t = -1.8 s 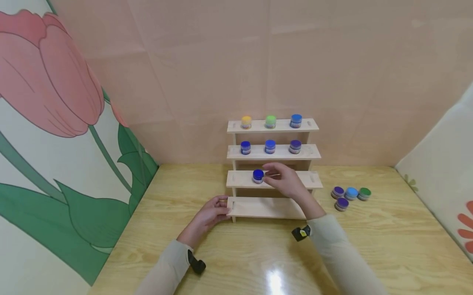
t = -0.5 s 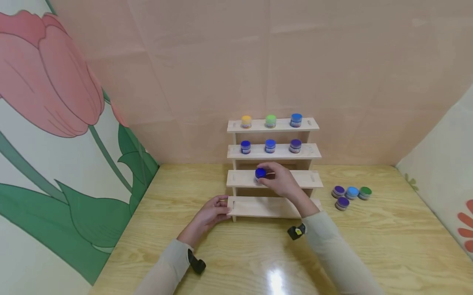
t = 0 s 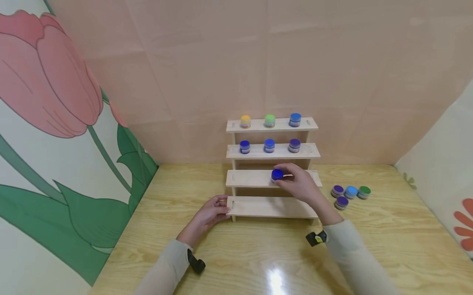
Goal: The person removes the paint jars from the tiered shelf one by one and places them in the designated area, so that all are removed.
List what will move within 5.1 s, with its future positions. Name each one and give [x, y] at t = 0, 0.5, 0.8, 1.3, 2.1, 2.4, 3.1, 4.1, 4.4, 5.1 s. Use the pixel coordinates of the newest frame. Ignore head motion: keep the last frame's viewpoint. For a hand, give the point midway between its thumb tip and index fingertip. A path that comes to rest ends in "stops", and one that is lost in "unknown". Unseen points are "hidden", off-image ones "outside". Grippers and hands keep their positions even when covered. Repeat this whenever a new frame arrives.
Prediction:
dark blue paint jar: [276, 176] [298, 181] [315, 187] [336, 195] [356, 208] stops
right hand: [284, 175] [306, 179] [321, 184] [342, 193] [362, 205] [366, 206] [365, 205] [337, 159] [327, 151] [310, 144]

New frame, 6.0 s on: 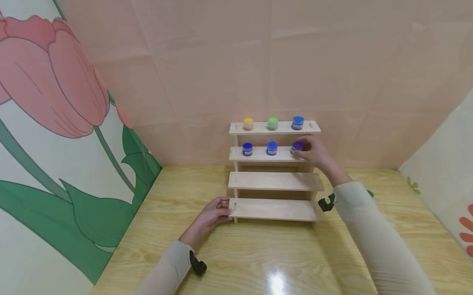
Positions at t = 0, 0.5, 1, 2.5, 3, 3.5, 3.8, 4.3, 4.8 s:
purple paint jar: [297, 148] [306, 150] [327, 160] [380, 200] [381, 207] [377, 210] stops
right hand: [304, 147] [312, 148] [333, 158] [387, 199] [388, 206] [384, 209] [384, 209] [385, 189] [352, 168]

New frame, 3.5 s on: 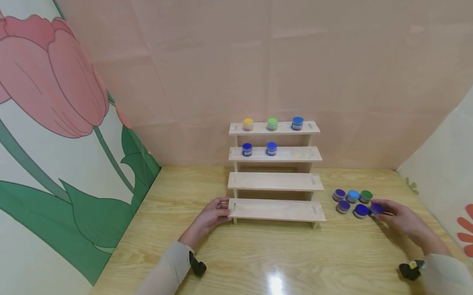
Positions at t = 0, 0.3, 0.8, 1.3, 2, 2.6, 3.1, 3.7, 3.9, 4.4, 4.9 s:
royal blue paint jar: [271, 149] [271, 149] [271, 149] [271, 149] [271, 149] [271, 149] [271, 148] [271, 148] [273, 148] [291, 150] [312, 159]
right hand: [382, 209] [382, 208] [383, 189] [351, 168] [313, 154] [293, 147] [282, 147] [280, 146] [280, 146] [297, 149] [320, 158]

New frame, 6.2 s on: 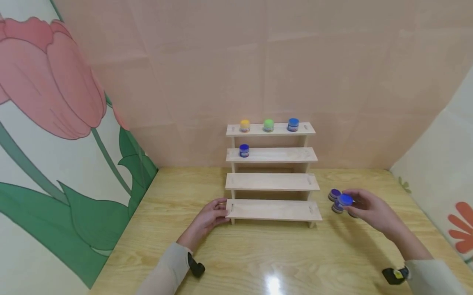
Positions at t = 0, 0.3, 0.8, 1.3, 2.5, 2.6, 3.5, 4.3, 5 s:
royal blue paint jar: [344, 202] [349, 210] [347, 222] [345, 226] [341, 224] stops
right hand: [354, 201] [358, 209] [355, 220] [351, 226] [321, 179] [315, 175] [277, 156] [261, 151] [252, 148]

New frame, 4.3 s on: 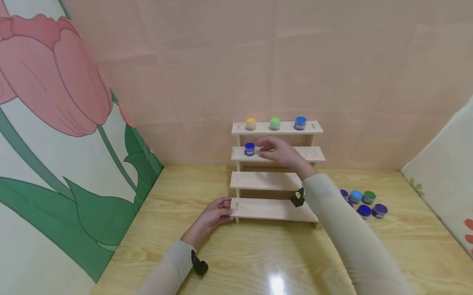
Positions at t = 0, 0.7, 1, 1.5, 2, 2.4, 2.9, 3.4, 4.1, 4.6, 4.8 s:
dark blue paint jar: [250, 149] [249, 149] [250, 149] [253, 149] [277, 151] [297, 159] [332, 179] [356, 196] [374, 214] [370, 224] [370, 226]
right hand: [267, 149] [257, 146] [256, 147] [260, 147] [283, 151] [304, 159] [339, 177] [364, 194] [381, 213] [377, 224] [377, 226]

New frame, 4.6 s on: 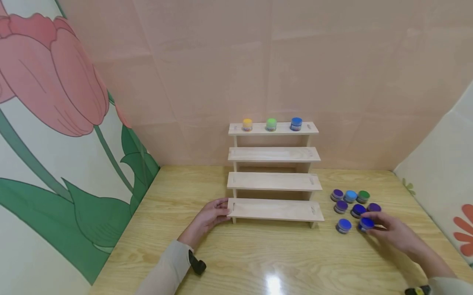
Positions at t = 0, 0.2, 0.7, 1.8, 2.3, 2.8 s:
right hand: [373, 224] [372, 226] [374, 219] [340, 145] [323, 127] [309, 121]

